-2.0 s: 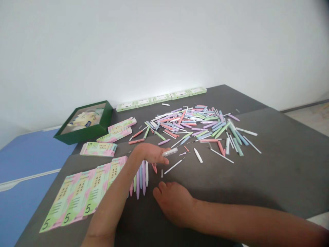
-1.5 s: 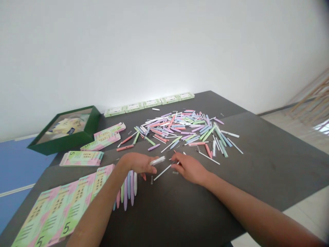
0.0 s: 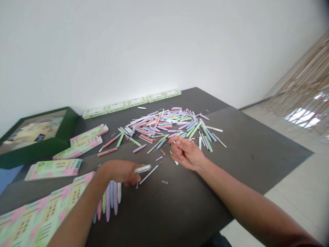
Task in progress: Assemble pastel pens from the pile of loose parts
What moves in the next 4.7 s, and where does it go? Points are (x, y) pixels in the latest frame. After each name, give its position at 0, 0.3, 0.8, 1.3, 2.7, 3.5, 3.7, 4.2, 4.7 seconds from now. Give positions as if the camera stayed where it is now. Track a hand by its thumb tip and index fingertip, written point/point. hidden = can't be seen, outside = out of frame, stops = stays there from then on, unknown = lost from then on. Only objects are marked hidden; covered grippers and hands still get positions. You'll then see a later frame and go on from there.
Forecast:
small white pen plunger: (174, 142) (183, 133) (196, 121) (192, 129) hidden hidden hidden hidden (165, 153)
left hand: (140, 181)/(144, 178) (140, 181)/(142, 179) (139, 182)/(137, 183) (139, 182)/(139, 183) (144, 182)/(146, 156) unknown
right hand: (176, 142)/(171, 142) (192, 127)/(192, 128) (197, 124)/(198, 121) (186, 133)/(186, 133) (146, 177)/(145, 175) (166, 182)/(166, 175) (164, 190)/(163, 182) (163, 167)/(162, 168) (164, 157)/(160, 157)

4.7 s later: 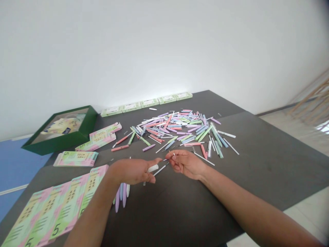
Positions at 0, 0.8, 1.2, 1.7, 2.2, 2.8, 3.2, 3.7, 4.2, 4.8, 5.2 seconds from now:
white pen barrel with clip: (153, 168) (157, 173) (158, 174) (158, 175) (158, 175) (159, 178) (159, 178) (160, 180) (160, 181) (161, 183) (161, 184)
small white pen plunger: (173, 154) (175, 167) (174, 167) (174, 168) (173, 168) (174, 165) (174, 164) stops
left hand: (156, 180)/(159, 159) (160, 185)/(164, 164) unknown
right hand: (172, 158)/(168, 158) (167, 159)/(168, 161) (168, 158)/(167, 162) (169, 158)/(167, 161) (169, 159)/(168, 163) (170, 159)/(170, 163) (171, 161)/(172, 163) (172, 161)/(173, 161) (172, 157)/(172, 159) (173, 161)/(174, 161) (173, 156)/(170, 158)

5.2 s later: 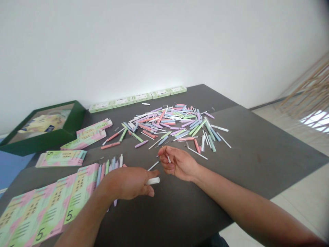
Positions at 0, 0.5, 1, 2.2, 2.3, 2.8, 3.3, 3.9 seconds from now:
right hand: (165, 152)/(162, 155) (166, 156)/(165, 152) (168, 146)/(164, 152) (169, 158)/(169, 154) (169, 153)/(168, 153) (168, 154)/(165, 147) (168, 146)/(165, 149) (168, 159)/(165, 151)

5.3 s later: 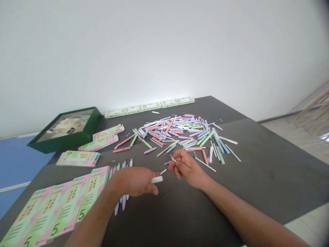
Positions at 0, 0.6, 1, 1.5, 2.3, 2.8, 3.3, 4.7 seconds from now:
small white pen plunger: (173, 159) (167, 175) (166, 178) (167, 177) hidden hidden (179, 155) (180, 153)
left hand: (156, 192)/(158, 182) (152, 192)/(158, 191) (155, 194)/(158, 191) (156, 196)/(155, 193) (156, 196)/(158, 186) (156, 194)/(157, 192) stops
right hand: (175, 162)/(173, 160) (171, 177)/(167, 177) (171, 180)/(166, 180) (170, 181)/(163, 180) (185, 150)/(184, 153) (182, 152)/(180, 156) (180, 154)/(178, 153) (184, 152)/(178, 153)

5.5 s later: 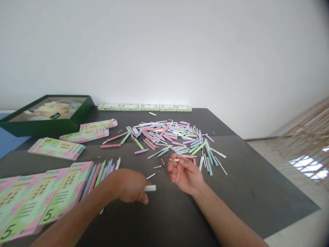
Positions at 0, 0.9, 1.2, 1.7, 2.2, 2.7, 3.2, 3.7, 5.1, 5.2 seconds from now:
white pen barrel with clip: (150, 188) (150, 191) (150, 191) (151, 192) (151, 192) (150, 192) (148, 185) stops
small white pen plunger: (174, 160) (176, 160) (175, 161) (173, 159) (175, 160) (177, 163) (169, 166) (167, 164) (157, 181) (157, 181)
left hand: (143, 203)/(144, 197) (145, 205)/(146, 197) (144, 205)/(146, 198) (144, 206)/(147, 200) (144, 208)/(145, 203) (144, 206)/(145, 203) (142, 200)/(143, 195) (141, 196)/(140, 196) (137, 197)/(142, 199) (138, 197)/(142, 199)
right hand: (178, 161)/(174, 159) (182, 158)/(174, 160) (180, 162)/(175, 160) (176, 164)/(173, 158) (180, 152)/(173, 161) (176, 156)/(173, 159) (171, 158)/(166, 166) (167, 165)/(166, 163) (159, 186)/(153, 182) (159, 185)/(152, 182)

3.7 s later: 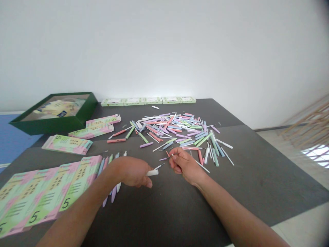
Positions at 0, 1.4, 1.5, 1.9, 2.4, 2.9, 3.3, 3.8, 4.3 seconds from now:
white pen barrel with clip: (153, 173) (153, 174) (153, 174) (153, 175) (153, 175) (151, 172) (149, 170) (148, 167) (142, 162)
small white pen plunger: (172, 156) (163, 172) (163, 172) (163, 172) (163, 173) (181, 146) (189, 142) hidden hidden
left hand: (148, 186)/(147, 186) (144, 187)/(149, 189) (145, 187)/(149, 189) (148, 189)/(147, 188) (148, 189)/(145, 191) (143, 185)/(146, 188) (143, 183)/(143, 188) (147, 181)/(142, 184) (144, 176)/(140, 178)
right hand: (171, 157)/(171, 155) (165, 176)/(158, 173) (165, 176)/(158, 173) (164, 176)/(160, 172) (162, 177)/(157, 172) (183, 148)/(178, 143) (190, 142)/(188, 140) (188, 142)/(188, 144) (187, 147)/(184, 148)

